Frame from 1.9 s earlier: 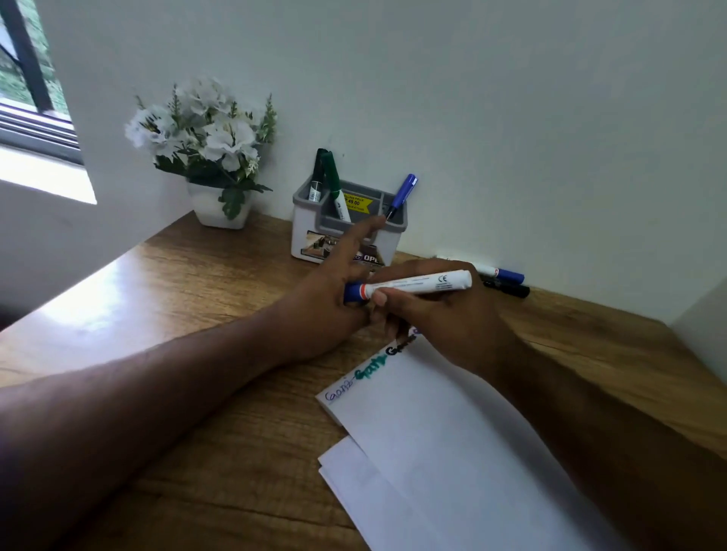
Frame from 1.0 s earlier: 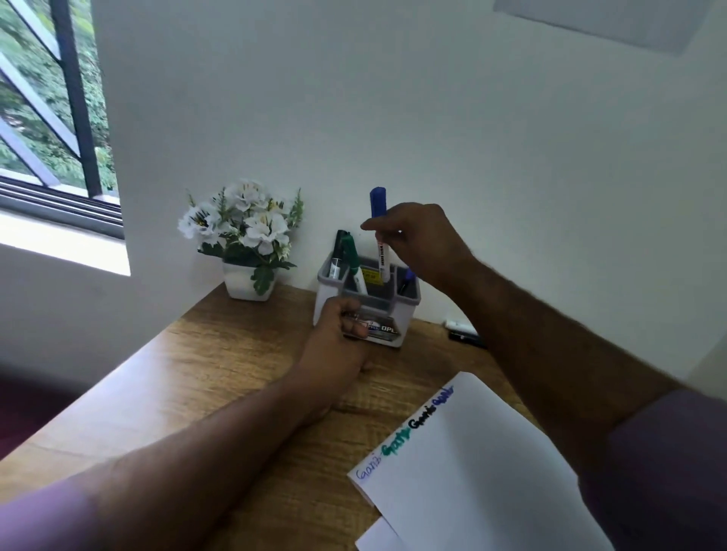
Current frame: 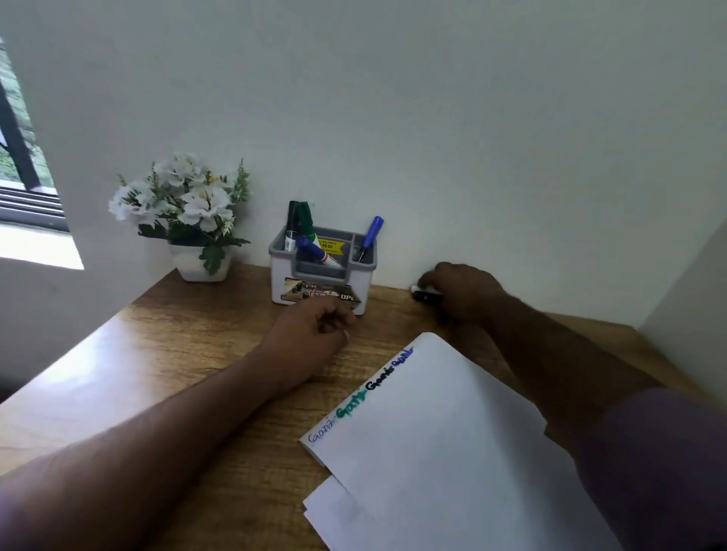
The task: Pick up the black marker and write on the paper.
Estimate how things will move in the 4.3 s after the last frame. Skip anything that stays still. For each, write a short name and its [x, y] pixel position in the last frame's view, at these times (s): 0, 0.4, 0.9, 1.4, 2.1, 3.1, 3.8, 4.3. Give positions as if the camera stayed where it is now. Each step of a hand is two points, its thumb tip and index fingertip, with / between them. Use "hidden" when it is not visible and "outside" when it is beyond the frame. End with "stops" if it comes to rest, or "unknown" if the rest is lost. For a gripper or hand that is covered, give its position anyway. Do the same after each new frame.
black marker: [432, 299] [422, 302] [395, 294] [482, 271] [460, 311] [457, 310] [460, 307] [462, 305]
left hand: [347, 333]/[357, 320] [351, 330]/[360, 319] [375, 314]/[381, 290] [389, 314]/[353, 347] [406, 387]/[427, 372] [404, 386]/[426, 370] [403, 385]/[426, 369] [400, 390]/[425, 370]
right hand: [432, 299]/[421, 287] [430, 310]/[417, 300] [388, 286]/[400, 279] [456, 255]/[431, 267] [424, 328]/[426, 333] [423, 329]/[426, 334] [427, 325]/[430, 333] [429, 323]/[431, 330]

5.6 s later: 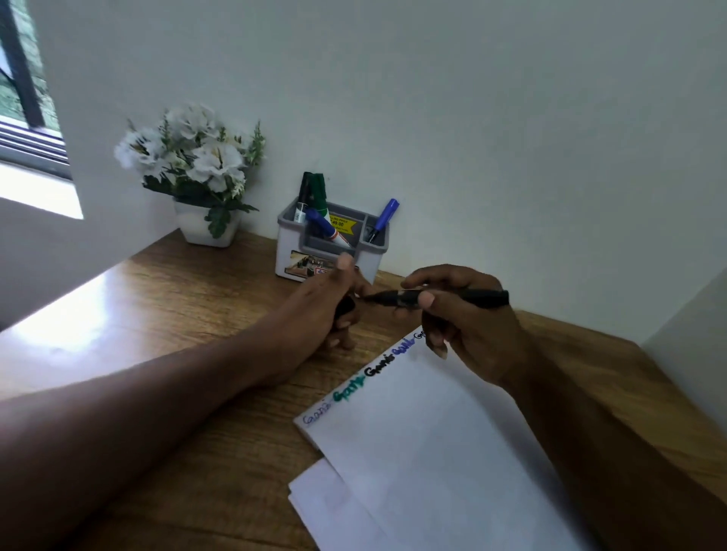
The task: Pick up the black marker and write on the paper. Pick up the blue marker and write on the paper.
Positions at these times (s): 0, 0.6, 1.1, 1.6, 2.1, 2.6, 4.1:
black marker: [437, 299] [432, 299] [423, 310] [393, 320] [438, 181] [379, 218] [379, 225]
white marker with blue cap: [445, 288] [445, 288] [445, 288] [445, 288] [445, 288] [445, 288] [487, 278]
left hand: [357, 251]/[380, 298] [380, 287]/[379, 323] [383, 291]/[381, 317] [361, 294]/[377, 300] [360, 287]/[370, 278] [362, 302]/[367, 295] [352, 391]/[376, 362]
right hand: [416, 297]/[403, 286] [402, 300]/[395, 298] [395, 312]/[386, 303] [362, 320]/[354, 305] [420, 212]/[404, 182] [391, 212]/[379, 189] [457, 250]/[430, 273]

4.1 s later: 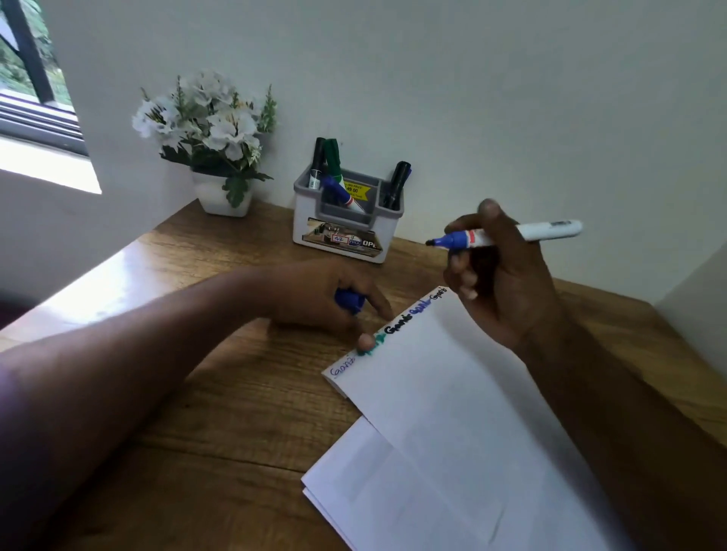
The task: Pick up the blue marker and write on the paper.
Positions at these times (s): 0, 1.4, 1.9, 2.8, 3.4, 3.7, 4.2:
white marker with blue cap: [505, 235] [401, 325] [409, 321] [411, 313] [419, 305] [417, 317] [418, 319]
right hand: [477, 207]/[449, 232] [351, 355]/[349, 354] [354, 346]/[360, 354] [359, 340]/[364, 352] [375, 329]/[375, 340] [362, 337]/[365, 346] [371, 338]/[366, 342]

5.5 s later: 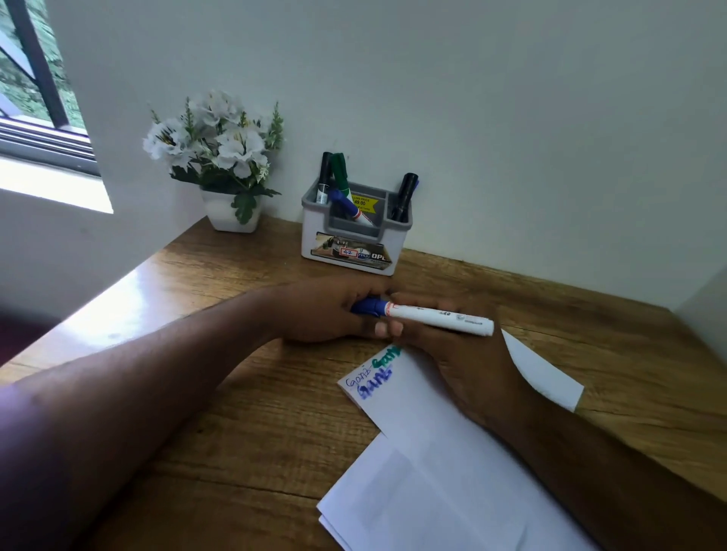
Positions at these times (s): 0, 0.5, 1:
white marker with blue cap: [424, 316] [409, 277] [379, 166]
left hand: [390, 328]/[406, 302] [378, 312]/[399, 242] [296, 235]/[298, 207]
right hand: [390, 323]/[392, 303] [376, 285]/[375, 278] [380, 181]/[354, 164]

